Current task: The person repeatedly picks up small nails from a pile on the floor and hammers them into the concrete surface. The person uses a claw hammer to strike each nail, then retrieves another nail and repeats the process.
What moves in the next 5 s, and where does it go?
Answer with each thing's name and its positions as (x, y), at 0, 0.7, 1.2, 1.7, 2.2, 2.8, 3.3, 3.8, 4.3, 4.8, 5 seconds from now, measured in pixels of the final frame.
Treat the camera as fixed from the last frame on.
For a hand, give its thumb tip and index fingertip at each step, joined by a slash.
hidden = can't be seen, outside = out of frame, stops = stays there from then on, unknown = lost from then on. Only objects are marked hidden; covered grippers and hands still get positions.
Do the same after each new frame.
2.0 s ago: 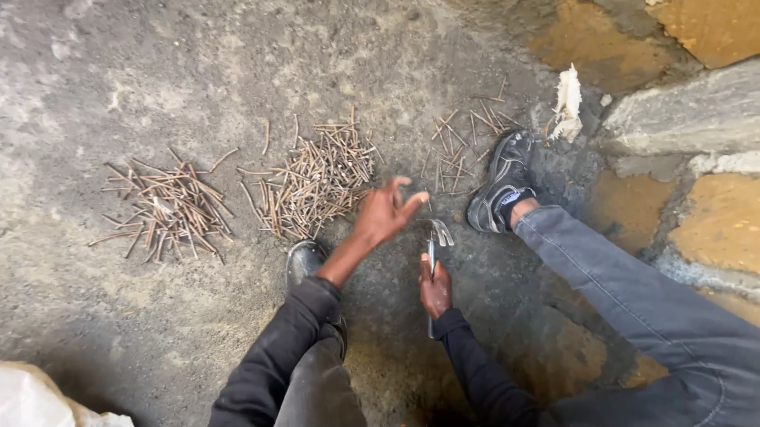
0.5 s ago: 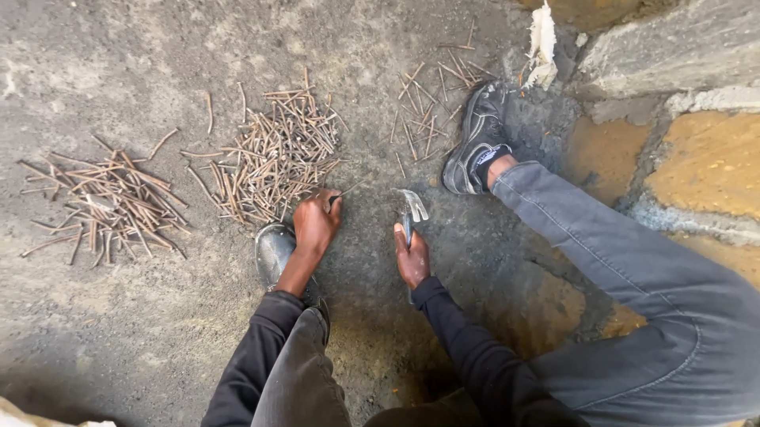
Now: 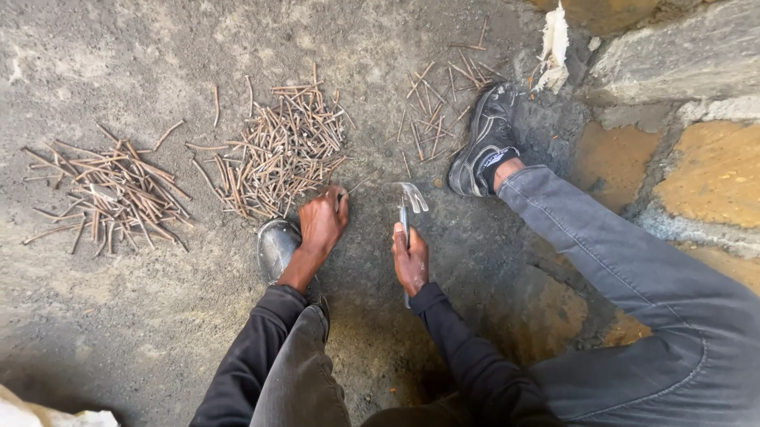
steel claw hammer: (405, 225) (387, 210) (388, 216) (400, 215) (407, 222) (410, 234) (399, 218) (397, 217) (388, 220) (392, 226) (412, 221)
left hand: (348, 196)/(342, 193) (346, 198)/(343, 196) (347, 200)/(343, 198) (347, 197)/(339, 200) (350, 203)/(336, 211) (349, 203)/(345, 198) (348, 204)/(346, 202) stops
right hand: (398, 227)/(394, 243) (380, 210)/(381, 228) (380, 216)/(384, 233) (384, 215)/(392, 230) (389, 218)/(396, 231) (405, 229)/(402, 248) (396, 218)/(391, 232) (391, 221)/(393, 234) (384, 219)/(393, 235) (387, 223)/(396, 238) (401, 223)/(408, 240)

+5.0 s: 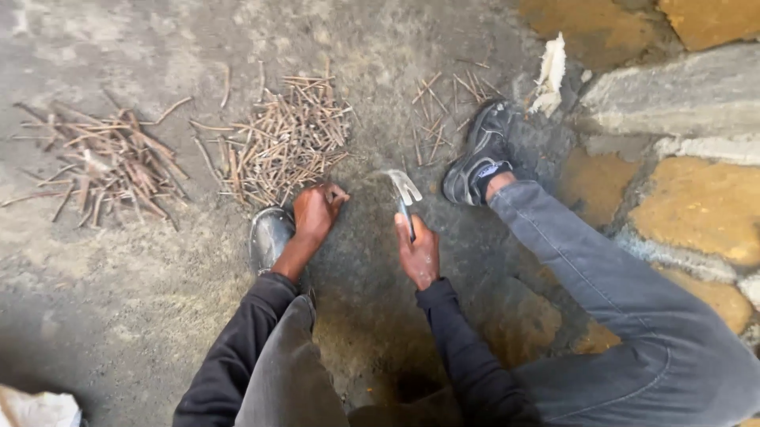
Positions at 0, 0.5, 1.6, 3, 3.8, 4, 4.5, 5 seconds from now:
steel claw hammer: (407, 218) (398, 220) (406, 222) (399, 222) (396, 210) (394, 212) stops
right hand: (398, 219)/(402, 237) (387, 219)/(392, 237) (401, 219)/(396, 235) (391, 219)/(389, 238) (392, 214)/(390, 233) (388, 214)/(388, 233) stops

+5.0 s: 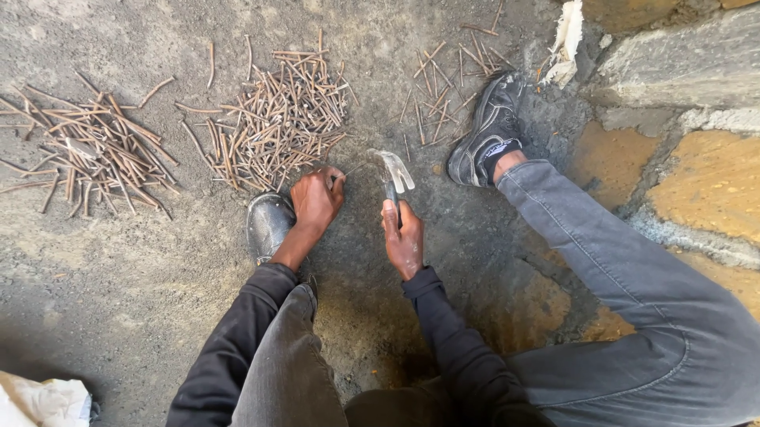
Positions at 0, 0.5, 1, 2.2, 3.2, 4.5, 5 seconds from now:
steel claw hammer: (393, 202) (395, 184) (395, 199) (393, 199) (418, 209) (395, 205) (395, 205)
left hand: (342, 180)/(340, 179) (341, 183)/(338, 181) (343, 185)/(343, 183) (343, 178)/(336, 177) (359, 140)/(362, 142) (334, 174)/(334, 185) (329, 177)/(335, 183)
right hand: (387, 201)/(383, 219) (388, 186)/(387, 205) (391, 201)/(388, 217) (386, 199)/(391, 214) (414, 201)/(396, 218) (341, 123)/(341, 115) (281, 132)/(281, 120)

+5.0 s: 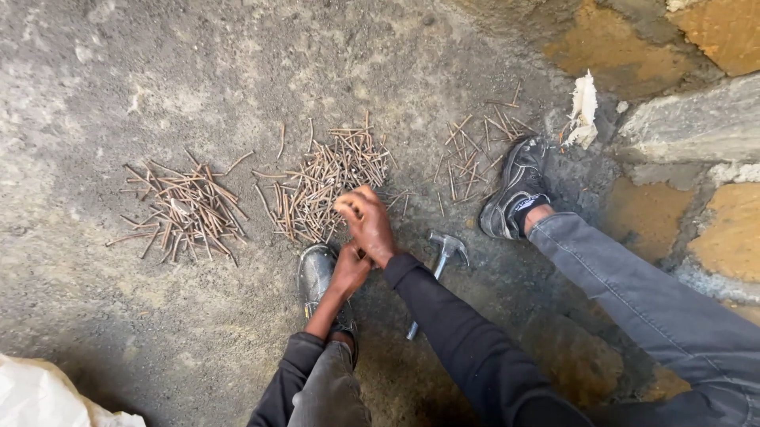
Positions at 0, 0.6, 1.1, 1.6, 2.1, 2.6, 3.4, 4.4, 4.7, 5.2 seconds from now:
short rusty nail: hidden hidden (357, 190) (400, 212) (386, 236) hidden hidden hidden hidden hidden
bent rusty nail: hidden hidden hidden hidden hidden hidden hidden (396, 224) (395, 227) (421, 232)
left hand: (375, 247)/(380, 252) (377, 240)/(379, 250) (374, 241)/(376, 250) (374, 241)/(377, 240) (377, 239)/(379, 234) (378, 241)/(382, 239) (377, 241)/(381, 239) (362, 232)/(361, 215) (375, 237)/(379, 227) (376, 237)/(379, 231)
right hand: (338, 210)/(339, 200) (462, 175)/(451, 174) (357, 184)/(359, 187) (407, 219)/(396, 223) (393, 242)/(385, 244) (415, 202)/(417, 195) (388, 245)/(385, 244) (403, 216)/(404, 211) (401, 212)/(406, 211) (436, 225)/(440, 223)

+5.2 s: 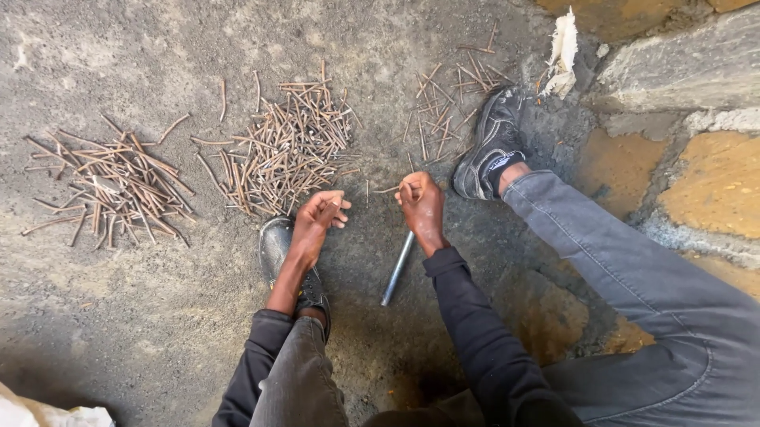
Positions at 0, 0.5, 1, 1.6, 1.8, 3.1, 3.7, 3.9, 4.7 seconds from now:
steel claw hammer: (407, 243) (407, 243) (407, 243) (407, 243) (416, 241) (414, 216) (399, 225) (421, 231) (390, 233)
bent rusty nail: (387, 190) (366, 181) (366, 192) (374, 191) (375, 185) (365, 192) stops
left hand: (339, 200)/(342, 193) (337, 202)/(340, 201) (358, 200)/(353, 194) (364, 196)/(370, 189) (366, 192)/(364, 187) (354, 199)/(351, 201) (353, 199)/(349, 201) (354, 203)/(349, 204) (357, 201)/(354, 196)
right hand: (402, 182)/(406, 179) (384, 176)/(385, 172) (382, 184)/(382, 182) (382, 208)/(379, 201) (413, 227)/(413, 222) (409, 228)/(400, 243) (398, 231)/(400, 244) (414, 240)/(411, 250) (389, 235)/(393, 248)

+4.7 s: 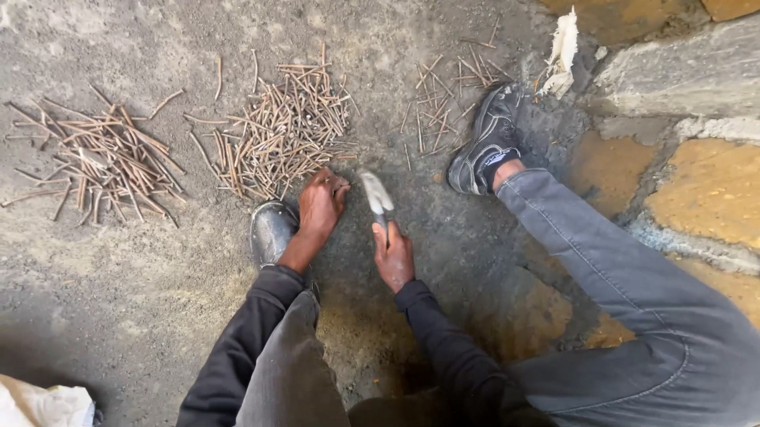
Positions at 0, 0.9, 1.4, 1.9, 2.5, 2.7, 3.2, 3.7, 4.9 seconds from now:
steel claw hammer: (381, 222) (406, 212) (385, 212) (385, 223) (397, 233) (396, 231) (396, 231) (396, 231) hidden
left hand: (349, 190)/(345, 185) (351, 195)/(346, 191) (347, 192)/(347, 190) (347, 191)/(347, 189) (347, 193)/(341, 192) (347, 194)/(341, 193) (342, 192)/(338, 186) (346, 192)/(346, 189) (417, 212)/(418, 207)
right hand: (380, 225)/(383, 237) (402, 220)/(398, 223) (384, 217)/(386, 230) (382, 225)/(389, 240) (376, 243)/(378, 255) (378, 221)/(372, 233) (391, 146)/(374, 151) (350, 174)/(354, 173) unknown

